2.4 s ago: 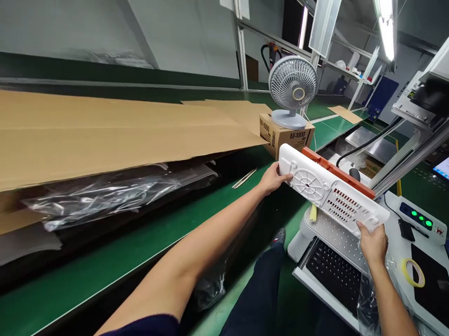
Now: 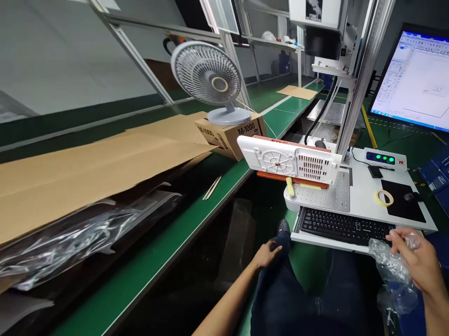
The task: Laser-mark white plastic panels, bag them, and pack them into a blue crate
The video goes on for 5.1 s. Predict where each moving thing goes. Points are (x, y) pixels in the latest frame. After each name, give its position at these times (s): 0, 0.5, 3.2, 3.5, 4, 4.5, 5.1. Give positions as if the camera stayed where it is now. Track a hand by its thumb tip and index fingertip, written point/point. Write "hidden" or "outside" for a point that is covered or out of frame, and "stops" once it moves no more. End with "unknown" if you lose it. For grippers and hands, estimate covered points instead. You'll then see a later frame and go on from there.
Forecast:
clear plastic bag: (393, 271) (379, 284) (334, 241) (323, 242) (329, 253) (335, 251) (342, 251)
left hand: (281, 247)/(278, 244) (283, 262)/(280, 249) (307, 266)/(311, 230) (311, 252)/(313, 243) (324, 260)/(321, 259) (324, 261)/(324, 256) (315, 259)/(316, 254)
right hand: (389, 233)/(390, 235) (360, 243)/(359, 246) unknown

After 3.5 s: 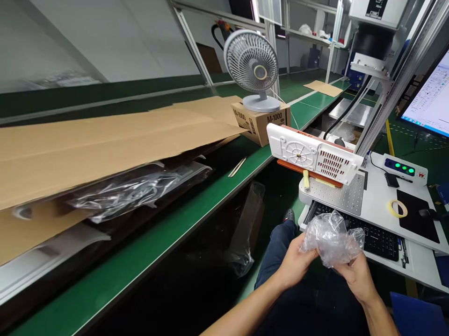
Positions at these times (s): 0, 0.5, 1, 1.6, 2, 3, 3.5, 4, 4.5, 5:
clear plastic bag: (334, 240) (338, 252) (344, 252) (350, 254) (352, 247) (346, 188) (344, 184) (345, 185) (346, 184) (345, 188)
left hand: (326, 246)/(326, 239) (335, 257)/(331, 255) (335, 259)/(334, 254) (326, 254)/(326, 250) (321, 246)/(321, 242) (276, 150)/(263, 141) unknown
right hand: (331, 257)/(337, 235) (328, 255)/(334, 240) (339, 249)/(345, 240) (346, 247)/(351, 240) (349, 242)/(354, 236) (346, 189)/(352, 183) (345, 181)/(355, 176) (349, 182)/(350, 177) (349, 181)/(350, 176) (348, 184)/(349, 181)

